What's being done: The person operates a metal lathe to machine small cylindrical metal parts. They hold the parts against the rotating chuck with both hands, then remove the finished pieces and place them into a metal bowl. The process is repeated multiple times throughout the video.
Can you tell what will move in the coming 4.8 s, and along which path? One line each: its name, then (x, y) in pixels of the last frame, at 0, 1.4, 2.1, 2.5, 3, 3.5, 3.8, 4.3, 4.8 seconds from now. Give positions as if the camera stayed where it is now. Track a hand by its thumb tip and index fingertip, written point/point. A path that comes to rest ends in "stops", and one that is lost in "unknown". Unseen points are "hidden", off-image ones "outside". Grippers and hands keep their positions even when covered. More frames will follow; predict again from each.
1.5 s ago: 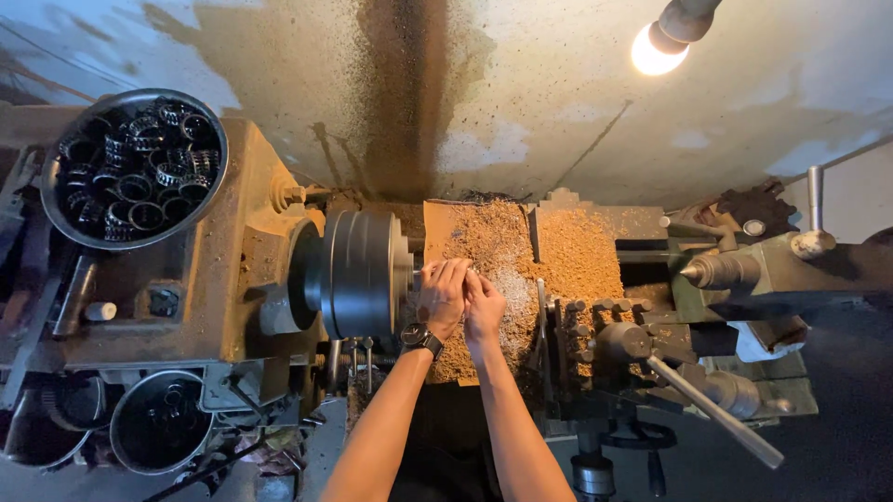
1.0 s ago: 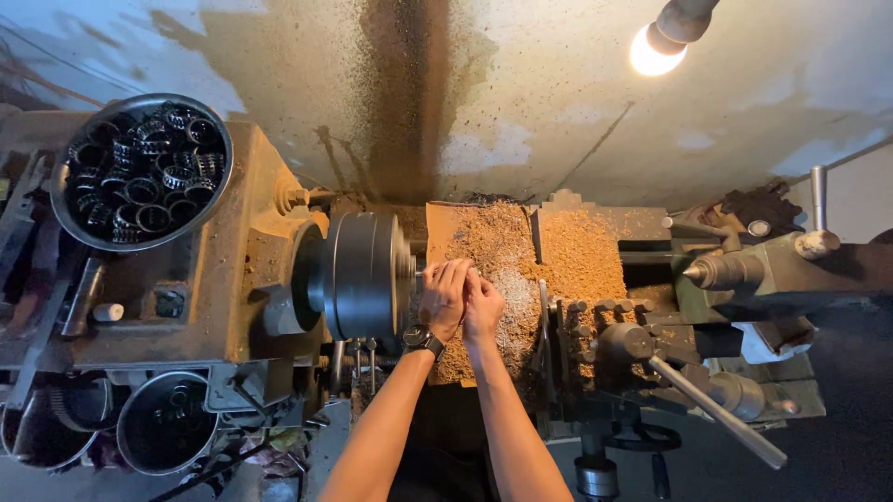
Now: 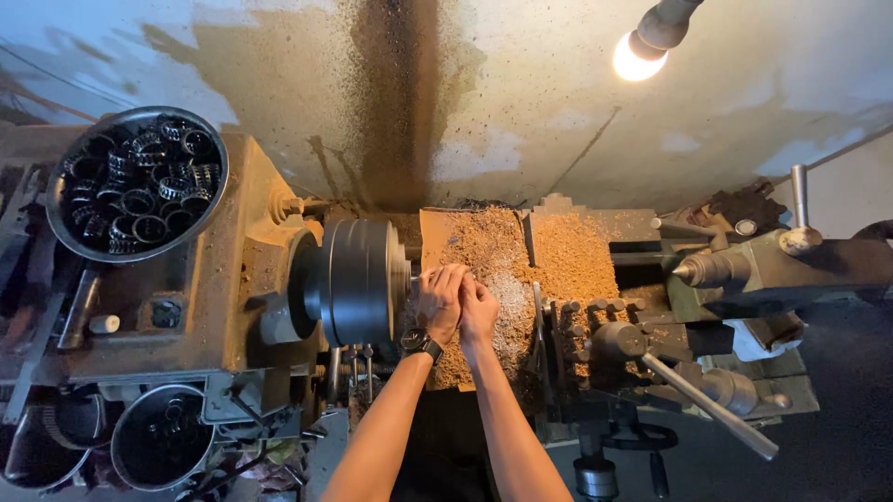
small slotted metal bearing cage: hidden (467, 275) (468, 275) (469, 275) (469, 274) (467, 274) (466, 276) (469, 274) (475, 293)

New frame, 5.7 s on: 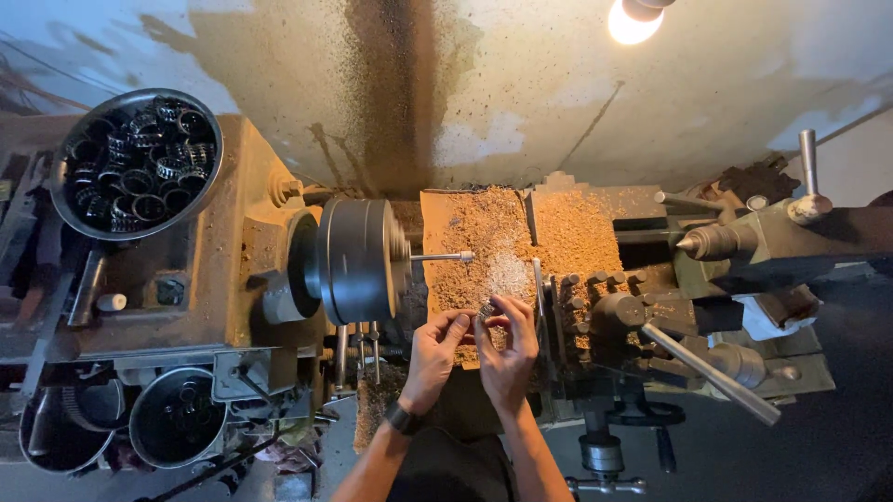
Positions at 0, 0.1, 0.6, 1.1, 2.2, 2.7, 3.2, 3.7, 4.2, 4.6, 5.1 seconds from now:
small slotted metal bearing cage: (488, 311) (487, 310) (484, 301) (468, 259) hidden hidden (469, 254) stops
left hand: (464, 318)/(477, 314) (463, 318)/(477, 314) (464, 303)/(467, 293) (462, 267)/(465, 243) (467, 255)/(466, 240) stops
right hand: (478, 320)/(495, 294) (478, 320)/(493, 294) (482, 303)/(489, 292) (472, 260)/(467, 253) (474, 254)/(467, 257) stops

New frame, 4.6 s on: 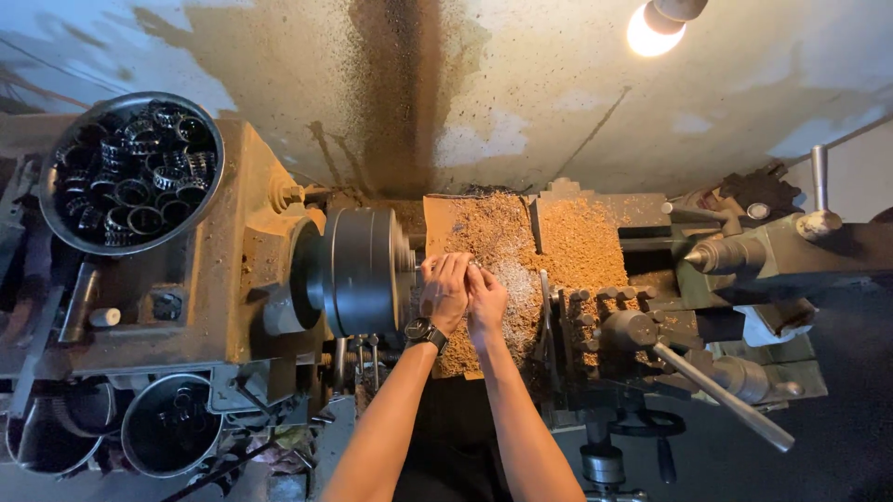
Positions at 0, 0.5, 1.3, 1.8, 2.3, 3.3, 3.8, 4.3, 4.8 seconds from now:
small slotted metal bearing cage: (472, 264) (473, 263) hidden hidden hidden (468, 370) (153, 498) hidden hidden
left hand: (469, 268)/(469, 253) (470, 268)/(469, 252) (470, 267)/(469, 253) (467, 268)/(467, 253) (465, 276)/(467, 251) (456, 392)/(456, 380) (162, 482)/(143, 490) outside (135, 176)/(135, 161)
right hand: (475, 267)/(468, 264) (475, 264)/(467, 266) (475, 263)/(465, 265) (473, 262)/(464, 269) (481, 256)/(472, 271) (467, 389)/(483, 354) (481, 367)/(476, 352) (503, 344)/(500, 326) (492, 335)/(491, 316)

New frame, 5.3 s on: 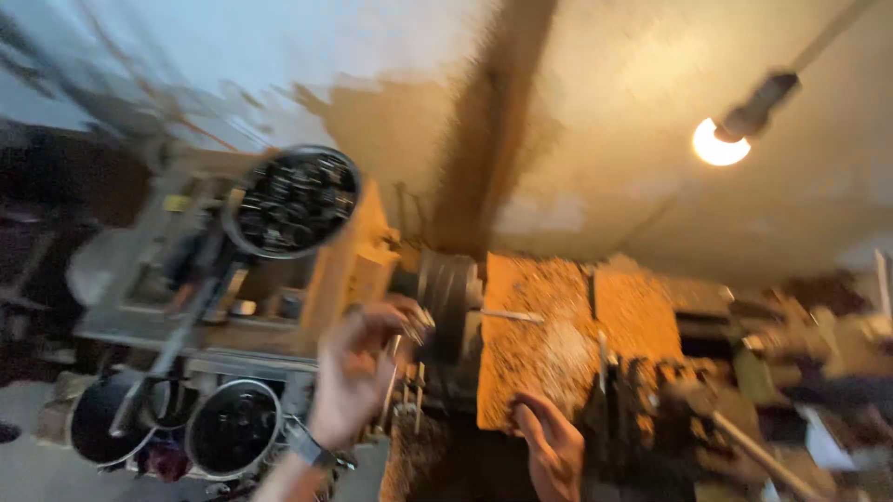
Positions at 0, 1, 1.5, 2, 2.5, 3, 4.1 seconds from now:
small slotted metal bearing cage: (419, 322) (534, 324) (535, 323) (535, 323) hidden hidden hidden
left hand: (403, 340)/(399, 318) (529, 336)/(536, 310) (532, 324)/(534, 312) stops
right hand: (526, 409)/(518, 394) (533, 329)/(533, 320) (535, 322)/(524, 325) stops

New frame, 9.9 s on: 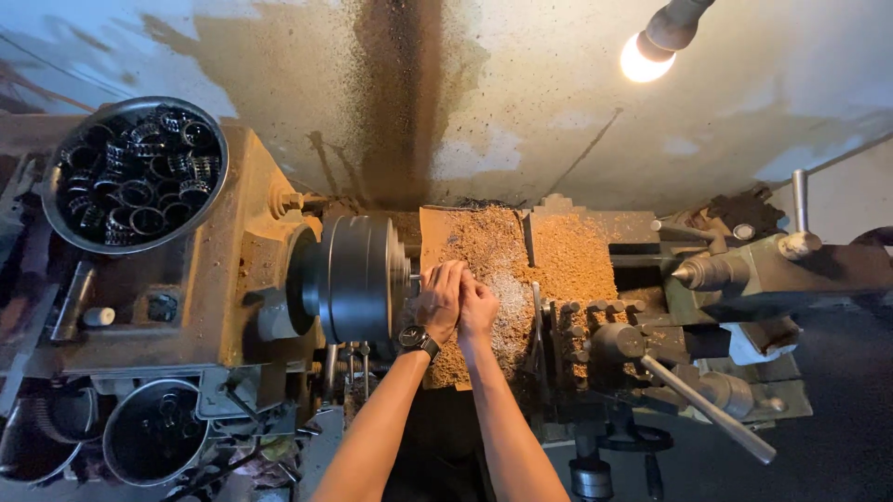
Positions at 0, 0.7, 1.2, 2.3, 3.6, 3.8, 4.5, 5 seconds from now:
small slotted metal bearing cage: hidden hidden hidden (490, 354) (474, 290) (471, 276) stops
left hand: (461, 278)/(461, 261) (463, 280)/(463, 264) (462, 279)/(464, 263) (464, 360)/(471, 352) (475, 305)/(468, 278) (466, 291)/(466, 262) (468, 276)/(468, 263) (466, 277)/(465, 262)
right hand: (469, 273)/(460, 276) (471, 275)/(461, 276) (470, 272)/(460, 280) (485, 363)/(501, 337) (490, 290)/(491, 279) (473, 279)/(473, 269) (471, 276)/(466, 270) (471, 275)/(465, 273)

